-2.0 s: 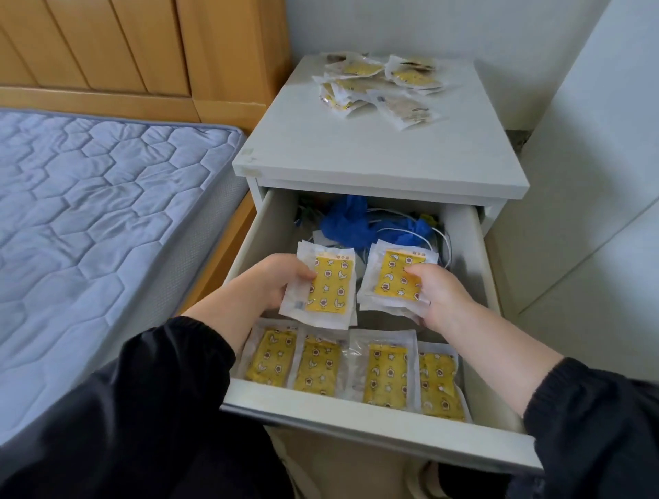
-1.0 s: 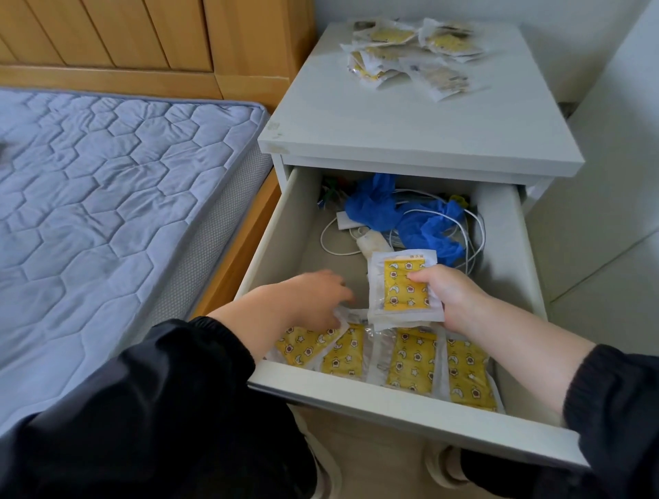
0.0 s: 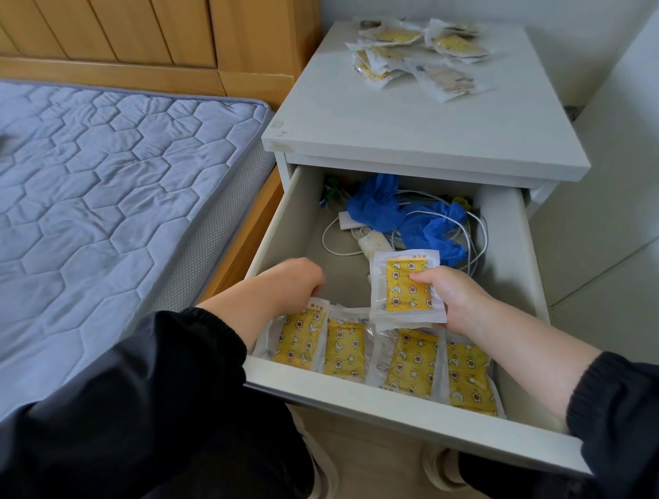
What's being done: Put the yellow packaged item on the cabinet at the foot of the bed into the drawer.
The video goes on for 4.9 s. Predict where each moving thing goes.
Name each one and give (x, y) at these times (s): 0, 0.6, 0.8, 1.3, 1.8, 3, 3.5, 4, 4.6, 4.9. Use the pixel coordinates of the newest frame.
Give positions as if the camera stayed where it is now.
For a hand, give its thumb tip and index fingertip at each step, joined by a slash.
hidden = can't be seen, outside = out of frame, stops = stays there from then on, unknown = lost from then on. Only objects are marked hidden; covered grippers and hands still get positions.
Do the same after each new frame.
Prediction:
yellow packet in clear wrapper: (407, 286) (404, 287) (391, 286) (363, 334) (357, 349) (357, 349) (359, 348) hidden hidden hidden
small stack of yellow packets: (381, 61) (381, 61) (381, 61) (381, 61) (381, 61) (381, 61) (381, 61) (381, 61) (381, 61) (395, 61)
yellow packet in clear wrapper: (448, 79) (448, 79) (448, 79) (448, 79) (448, 79) (448, 79) (448, 79) (448, 79) (448, 79) (458, 71)
left hand: (301, 291)/(312, 296) (332, 281)/(335, 270) (373, 255)/(368, 268) (362, 306)/(351, 308) (349, 334)/(355, 294) (349, 313)/(352, 286) (385, 184)/(397, 174) (394, 119)/(379, 70) (396, 84)/(389, 33) (397, 93)/(400, 72)
right hand: (407, 278)/(405, 272) (401, 278)/(399, 274) (393, 280)/(384, 270) (381, 322)/(386, 311) (366, 337)/(380, 318) (367, 313)/(367, 281) (430, 187)/(423, 169) (445, 115)/(467, 79) (433, 100)/(447, 67) (449, 94)/(456, 87)

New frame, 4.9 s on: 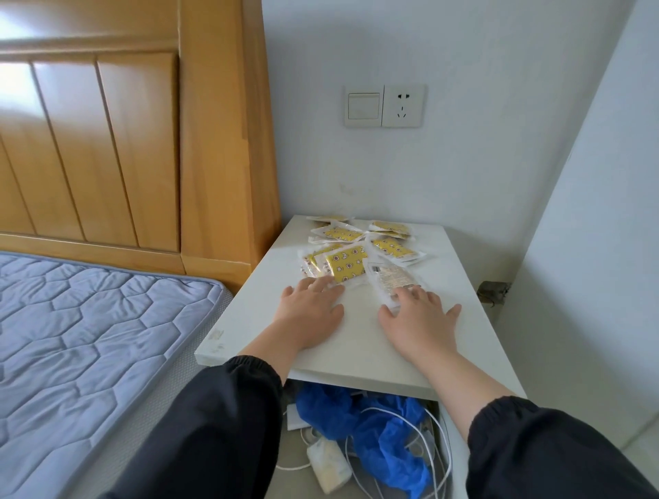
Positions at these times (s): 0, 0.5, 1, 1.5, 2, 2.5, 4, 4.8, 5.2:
small stack of yellow packets: (339, 262) (336, 276) (338, 275) (332, 284) (335, 307) (343, 314) (324, 299) (302, 288) (303, 289)
yellow packet in clear wrapper: (392, 280) (397, 282) (404, 289) (404, 289) (404, 289) (404, 289) (404, 289) (388, 278) (393, 276)
left hand: (339, 298)/(342, 276) (314, 275)/(291, 252) (333, 273)/(307, 245) (310, 293)/(313, 282) (301, 303)/(296, 276) (307, 297)/(323, 300) (325, 296)/(290, 271) (303, 292)/(295, 273) (304, 293)/(294, 273)
right hand: (385, 304)/(392, 291) (362, 303)/(366, 272) (350, 304)/(348, 281) (354, 307)/(356, 288) (352, 334)/(353, 299) (360, 300)/(357, 295) (352, 324)/(362, 274) (396, 270)/(403, 291) (376, 295)/(403, 278)

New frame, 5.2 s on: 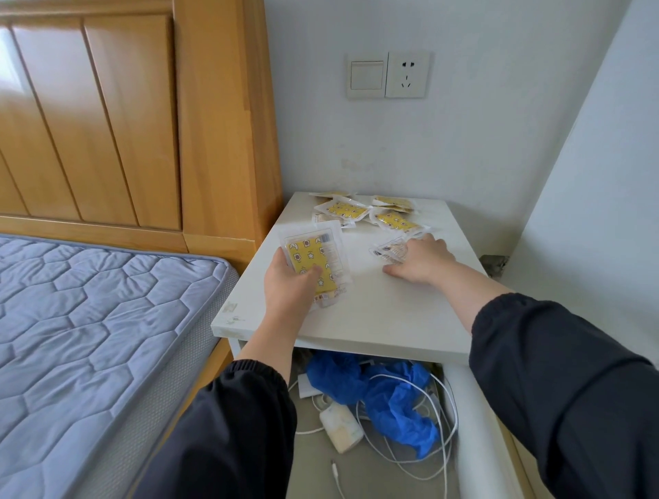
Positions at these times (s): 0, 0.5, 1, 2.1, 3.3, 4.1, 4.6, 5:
small stack of yellow packets: (312, 263) (332, 282) (365, 386) (321, 468) outside outside outside outside
yellow packet in clear wrapper: (402, 248) (408, 270) (465, 394) outside outside stops
left hand: (314, 265)/(304, 246) (339, 280)/(327, 261) (367, 384)/(360, 359) (327, 468)/(325, 438) outside/(365, 486) outside outside outside
right hand: (384, 267)/(409, 251) (419, 281)/(423, 277) (452, 392)/(442, 369) outside (397, 478)/(395, 468) outside outside outside

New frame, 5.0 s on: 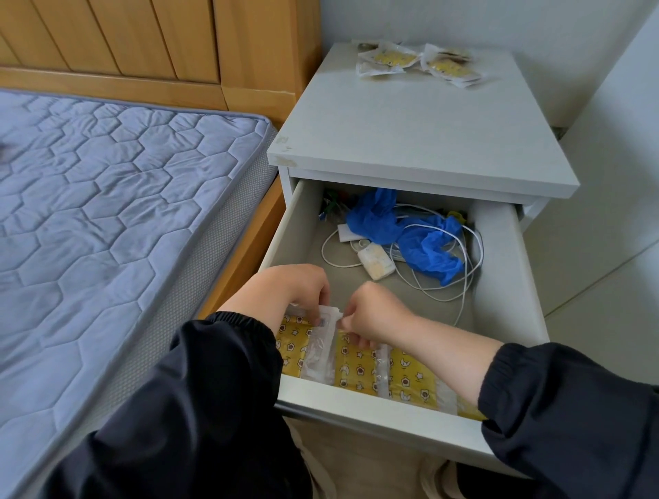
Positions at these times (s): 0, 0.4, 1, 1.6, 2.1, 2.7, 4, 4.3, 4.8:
small stack of yellow packets: (391, 59) (391, 59) (391, 59) (391, 59) (391, 59) (391, 59) (408, 114) stops
small stack of yellow packets: (453, 69) (453, 69) (453, 69) (453, 69) (453, 69) (448, 65) (470, 111) (465, 105) (457, 112)
left hand: (320, 322)/(323, 311) (332, 333)/(338, 317) (371, 277)/(371, 264) (419, 142)/(420, 119) (417, 107)/(396, 72) (390, 80)/(384, 45) (397, 110)/(403, 98) (369, 104)/(348, 84) (344, 92)/(328, 59)
right hand: (342, 320)/(348, 330) (357, 348)/(371, 327) (389, 280)/(393, 267) (472, 141)/(467, 125) (451, 106)/(481, 76) (446, 84)/(467, 55) (482, 107)/(490, 119) (459, 113)/(464, 99) (424, 130)/(410, 119)

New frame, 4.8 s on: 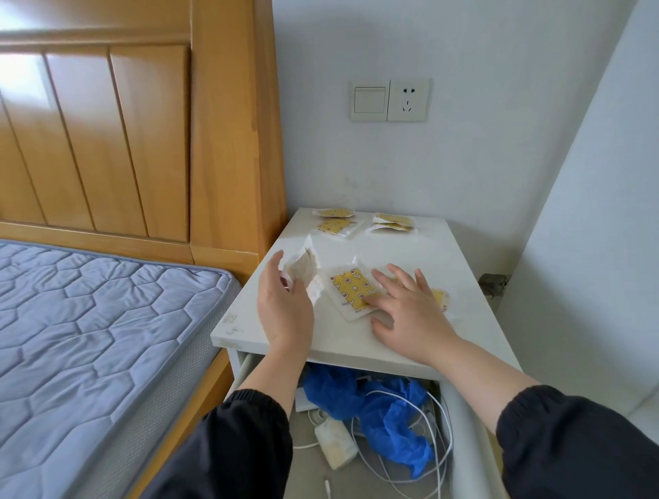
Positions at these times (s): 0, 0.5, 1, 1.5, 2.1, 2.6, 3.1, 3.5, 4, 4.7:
small stack of yellow packets: (353, 289) (350, 291) (355, 291) (350, 271) (334, 276) (339, 282) (340, 283) (354, 301) (383, 443) (354, 477)
small stack of yellow packets: (432, 298) (432, 298) (432, 298) (432, 298) (432, 298) (417, 297) (420, 305) (425, 323) outside outside
left hand: (293, 276)/(279, 249) (331, 283)/(327, 266) (341, 291)/(317, 270) (342, 280)/(285, 249) (332, 277)/(317, 266) (333, 280)/(323, 268) (334, 281)/(322, 269) (347, 297)/(336, 280) (375, 444)/(370, 414) (356, 466)/(339, 443)
right hand: (370, 313)/(358, 295) (405, 283)/(407, 269) (356, 276)/(363, 257) (347, 266)/(350, 246) (338, 264)/(349, 261) (410, 298)/(412, 271) (391, 310)/(407, 297) (408, 305)/(404, 302) (446, 455)/(443, 434) outside/(446, 496)

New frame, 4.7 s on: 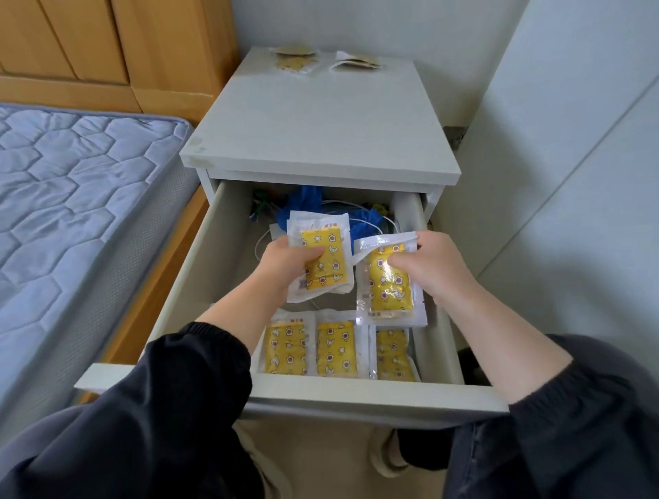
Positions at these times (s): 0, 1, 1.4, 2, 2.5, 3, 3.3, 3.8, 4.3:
small stack of yellow packets: (322, 257) (316, 260) (314, 260) (314, 273) (329, 273) (350, 276) (378, 277) (395, 345) (393, 351)
small stack of yellow packets: (389, 279) (395, 339) (397, 346) (392, 351) (392, 351) (392, 351) (392, 351) hidden hidden
left hand: (323, 246)/(309, 240) (318, 251)/(303, 242) (316, 251)/(300, 242) (317, 263)/(305, 256) (323, 263)/(321, 252) (349, 267)/(348, 263) (332, 330)/(336, 299) (333, 351)/(336, 308) (334, 352)/(338, 310)
right hand: (387, 262)/(390, 255) (387, 305)/(390, 308) (391, 325)/(382, 302) (390, 334)/(383, 311) (363, 239)/(366, 232) (356, 262)/(358, 254) (381, 261)/(382, 254) (390, 326)/(387, 313) (396, 353)/(381, 314)

